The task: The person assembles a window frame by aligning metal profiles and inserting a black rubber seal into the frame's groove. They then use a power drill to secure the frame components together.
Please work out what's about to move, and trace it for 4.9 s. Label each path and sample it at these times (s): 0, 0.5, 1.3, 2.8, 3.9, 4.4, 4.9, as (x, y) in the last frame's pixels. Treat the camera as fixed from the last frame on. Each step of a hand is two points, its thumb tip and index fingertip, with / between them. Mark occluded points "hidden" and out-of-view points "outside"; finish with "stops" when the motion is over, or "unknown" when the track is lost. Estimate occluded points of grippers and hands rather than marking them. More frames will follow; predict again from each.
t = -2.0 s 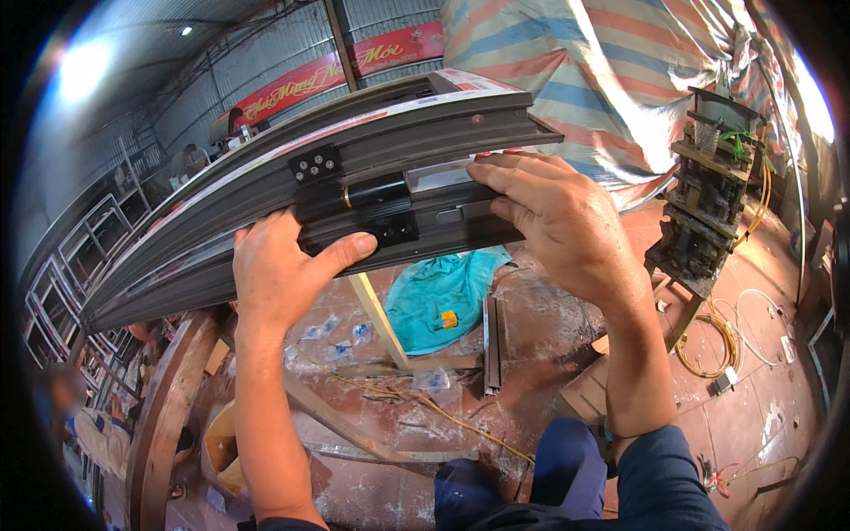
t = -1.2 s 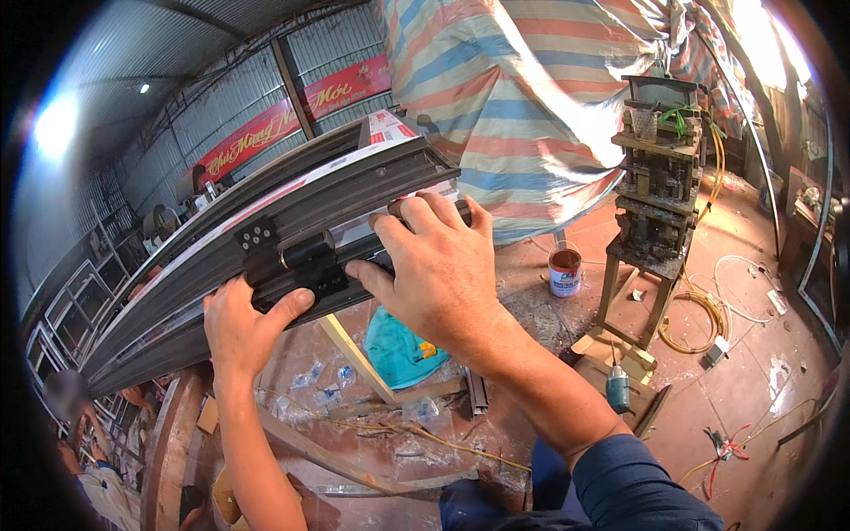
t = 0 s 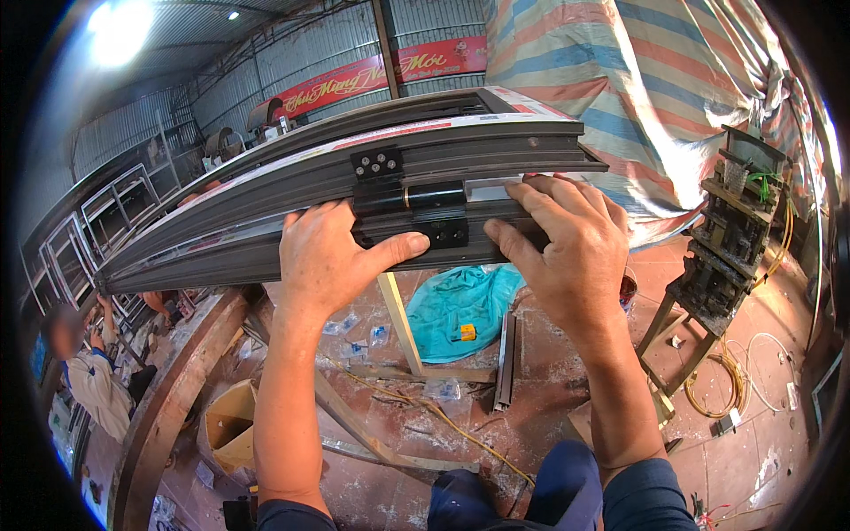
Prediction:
left hand: (421, 249)/(377, 221) (420, 248)/(376, 218) (434, 245)/(375, 219) (436, 247)/(380, 217) (429, 248)/(386, 214) (434, 245)/(378, 206) (438, 239)/(379, 221)
right hand: (497, 231)/(520, 188) (498, 232)/(519, 189) (473, 249)/(491, 201) (490, 233)/(500, 181) (462, 250)/(499, 204) stops

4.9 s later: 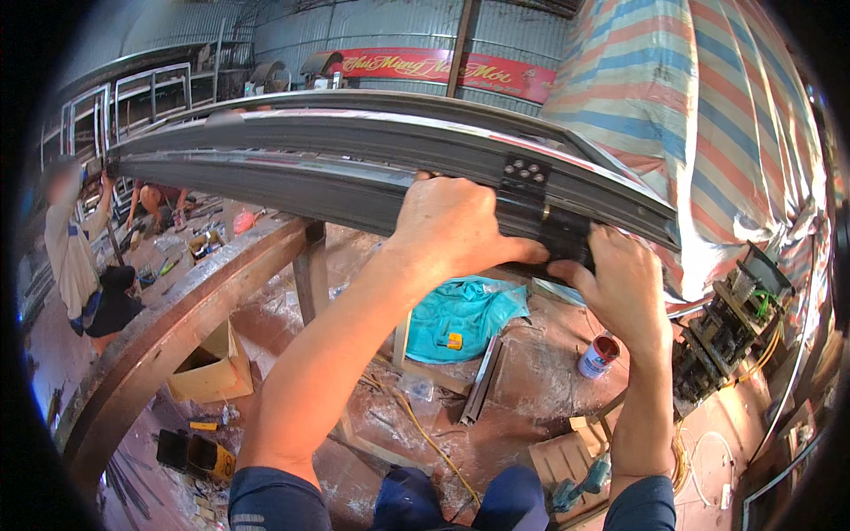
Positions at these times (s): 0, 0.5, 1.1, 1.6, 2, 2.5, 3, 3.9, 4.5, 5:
teal and silver cordless drill: (586, 483) hidden hidden hidden (567, 494) (573, 498) (576, 496) (589, 490) (623, 465) (673, 443)
left hand: (540, 254)/(483, 215) (549, 258)/(480, 220) (525, 261)/(466, 219) (518, 259)/(470, 214) (422, 216)/(397, 201) (439, 225)/(403, 216) (521, 264)/(458, 222) (543, 260)/(478, 225) (540, 258)/(485, 229) (539, 253)/(485, 225)
right hand: (554, 269)/(594, 243) (688, 363)/(693, 341) (588, 485)/(597, 479) (567, 504)/(577, 500) (554, 502)/(565, 504) (565, 487)/(563, 489) (591, 452)/(587, 452) (521, 478)/(545, 454) (547, 439)/(558, 438) (567, 453)/(610, 419)

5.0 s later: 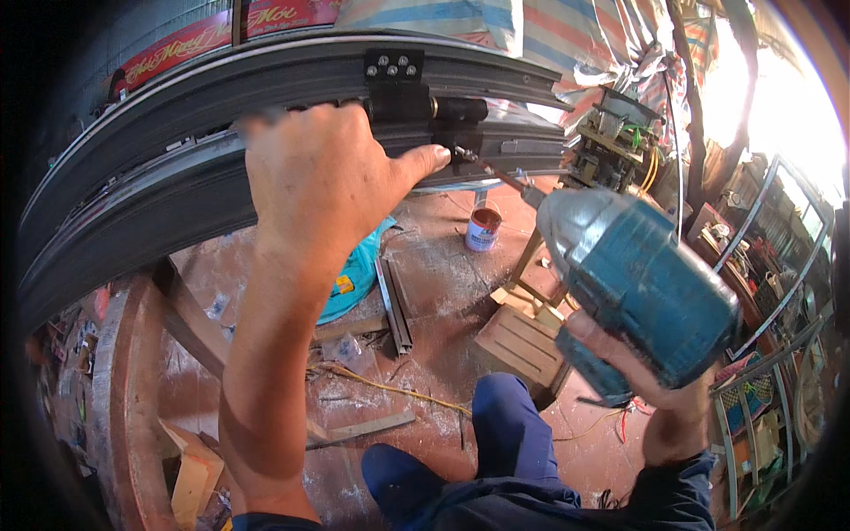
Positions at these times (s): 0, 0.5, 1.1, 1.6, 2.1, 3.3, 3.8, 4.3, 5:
teal and silver cordless drill: (630, 281) (633, 283) (638, 290) (640, 292) (651, 297) (668, 290) (612, 296) hidden hidden
left hand: (429, 158)/(352, 154) (432, 158)/(346, 151) (422, 157)/(352, 154) (437, 159)/(348, 152) (437, 159)/(348, 155) (439, 161)/(346, 163) (415, 155)/(328, 145) (456, 167)/(350, 148) (412, 162)/(331, 134)
right hand: (581, 346)/(597, 294) (636, 325)/(627, 258) (632, 325)/(629, 261) (626, 325)/(627, 265) (629, 329)/(632, 268) (611, 319)/(617, 266) (596, 335)/(604, 301) (550, 331)/(554, 315) (523, 309)/(525, 297)

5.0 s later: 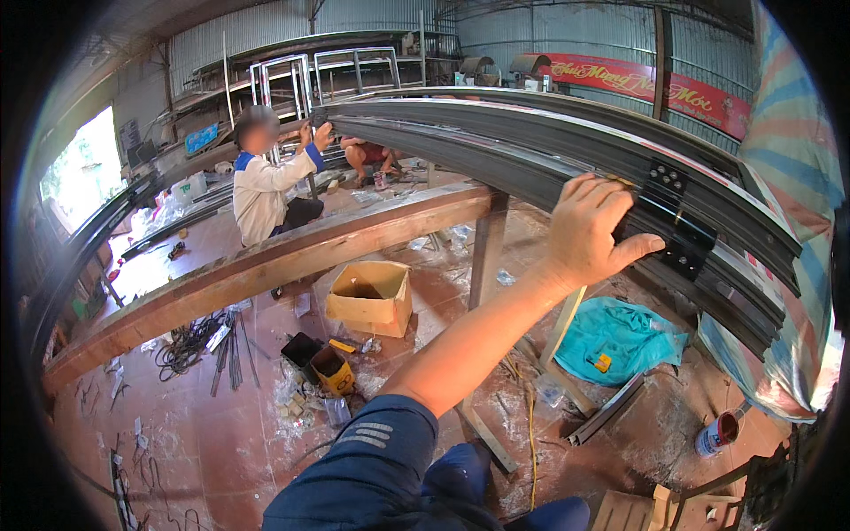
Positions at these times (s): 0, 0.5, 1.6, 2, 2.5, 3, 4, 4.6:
left hand: (661, 256)/(627, 204) (517, 248)/(495, 188) (419, 235)/(389, 215) (415, 230)/(384, 208) stops
right hand: (655, 504)/(667, 498) (709, 504)/(723, 498) (512, 489)/(518, 481) (516, 483)/(520, 478) (522, 482)/(525, 479) stops

